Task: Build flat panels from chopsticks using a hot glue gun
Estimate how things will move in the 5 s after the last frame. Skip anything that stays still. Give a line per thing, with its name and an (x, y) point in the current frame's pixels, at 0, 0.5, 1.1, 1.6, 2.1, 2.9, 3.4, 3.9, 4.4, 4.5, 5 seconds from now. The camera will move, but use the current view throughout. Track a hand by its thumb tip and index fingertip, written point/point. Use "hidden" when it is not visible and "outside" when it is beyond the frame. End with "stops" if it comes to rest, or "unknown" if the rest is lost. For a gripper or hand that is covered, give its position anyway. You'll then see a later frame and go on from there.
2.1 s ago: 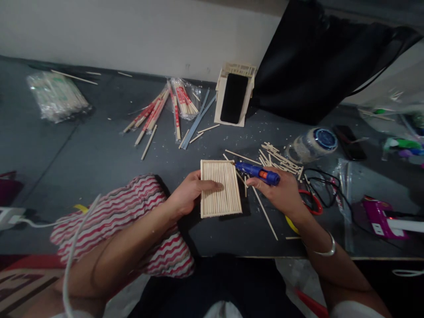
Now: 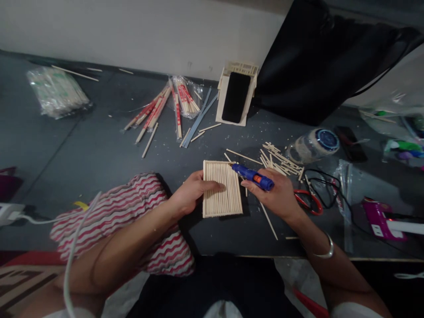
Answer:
blue hot glue gun: (252, 176) (250, 178) (248, 179) (246, 181) (243, 183) (243, 183) (248, 180) (251, 178) (252, 177) (253, 177) (256, 174)
left hand: (226, 188)/(227, 179) (227, 190)/(228, 182) (229, 192)/(230, 183) (229, 194)/(230, 185) (231, 196)/(232, 188) (231, 196)/(230, 187) (228, 191)/(230, 182) (228, 190)/(228, 181) (228, 189)/(228, 180) stops
right hand: (242, 179)/(258, 188) (239, 182)/(259, 190) (237, 183)/(256, 191) (235, 185)/(255, 193) (234, 185)/(252, 194) (233, 185)/(251, 194) (236, 184)/(257, 192) (240, 181)/(259, 191) (241, 181)/(260, 191) (242, 180)/(260, 190) (246, 177)/(263, 188)

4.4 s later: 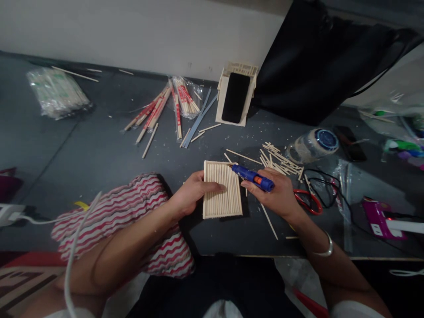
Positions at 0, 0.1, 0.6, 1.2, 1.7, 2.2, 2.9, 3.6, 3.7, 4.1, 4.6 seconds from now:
flat chopstick panel: (222, 189) (222, 189) (221, 187) (220, 184) (220, 167) (220, 168) (199, 151) (205, 156) stops
blue hot glue gun: (252, 177) (253, 176) (256, 174) (262, 170) (270, 163) (269, 162) (273, 158) (249, 164) stops
left hand: (228, 189)/(228, 180) (227, 189)/(228, 180) (226, 187)/(227, 177) (225, 184)/(225, 176) (220, 166)/(218, 157) (228, 172)/(228, 163) (211, 155)/(206, 150) (214, 161)/(210, 155) (213, 161)/(210, 155) (212, 161)/(210, 155) (208, 161)/(210, 157)
right hand: (241, 181)/(260, 190) (242, 180)/(260, 190) (246, 177)/(263, 188) (248, 174)/(263, 183) (252, 171)/(256, 170) (246, 170)/(252, 166) (272, 161)/(264, 168) (243, 169)/(254, 178) (244, 169)/(255, 178) (243, 170)/(254, 178) (242, 169)/(248, 174)

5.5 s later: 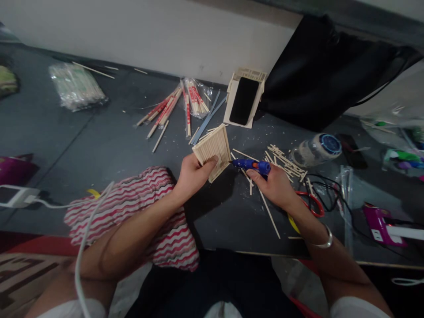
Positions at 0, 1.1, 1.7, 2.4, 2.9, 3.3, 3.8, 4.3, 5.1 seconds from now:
blue hot glue gun: (252, 165) (252, 165) (251, 165) (250, 166) (250, 167) (249, 169) (248, 170) (247, 171) (246, 173)
left hand: (217, 158)/(218, 154) (217, 159)/(218, 157) (217, 159)/(219, 157) (217, 159)/(219, 156) (216, 159)/(219, 157) (216, 160)/(219, 157) (217, 160)/(219, 161) (217, 160)/(219, 159) (216, 161)/(218, 164)
right hand: (246, 168)/(248, 170) (245, 168)/(248, 169) (244, 169)/(246, 168) (243, 170)/(246, 170) (242, 171)/(246, 171) (242, 172)/(246, 174) (241, 174)/(247, 176) (240, 174)/(248, 178) (239, 177)/(246, 181)

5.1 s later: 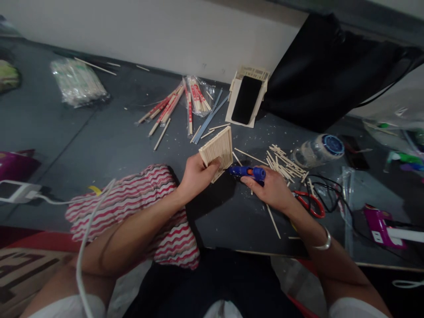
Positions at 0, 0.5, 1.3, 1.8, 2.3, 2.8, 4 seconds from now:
flat chopstick panel: (217, 154) (217, 153) (220, 152) (220, 152) (220, 152) (219, 152) (218, 162)
blue hot glue gun: (247, 172) (251, 166) (252, 169) (254, 168) (254, 167) (254, 168) (268, 164)
left hand: (217, 160)/(219, 163) (218, 158)/(219, 162) (220, 160)/(221, 163) (220, 161)/(222, 164) (220, 160)/(223, 160) (219, 160)/(222, 161) (220, 160)/(222, 154)
right hand: (241, 176)/(247, 180) (246, 172)/(248, 172) (239, 173)/(256, 179) (239, 173)/(258, 178) (239, 173)/(257, 177) (239, 173)/(256, 177) (252, 164)/(264, 174)

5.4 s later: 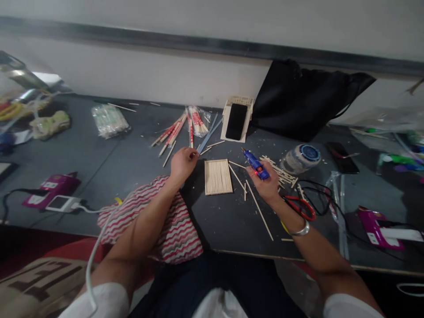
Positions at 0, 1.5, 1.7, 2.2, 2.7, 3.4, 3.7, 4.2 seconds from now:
blue hot glue gun: (256, 165) (256, 163) (248, 171) (255, 160) (244, 166) (233, 163) (230, 162) (232, 167)
long translucent glue stick: (210, 133) (252, 102) (318, 131) (306, 171) (294, 176) (321, 212) (333, 220) (337, 220)
left hand: (196, 155)/(198, 157) (238, 160)/(233, 158) (251, 168)/(254, 168) (250, 169)/(254, 171) (256, 177)/(254, 168) (237, 164)/(238, 171) (237, 168)/(239, 173) (242, 176)/(244, 178)
right hand: (248, 167)/(254, 170) (248, 167)/(253, 168) (239, 175)/(245, 165) (262, 166)/(253, 147) (264, 161)/(250, 153) (272, 175)/(264, 173) (272, 176)/(263, 175) (274, 179)/(264, 178)

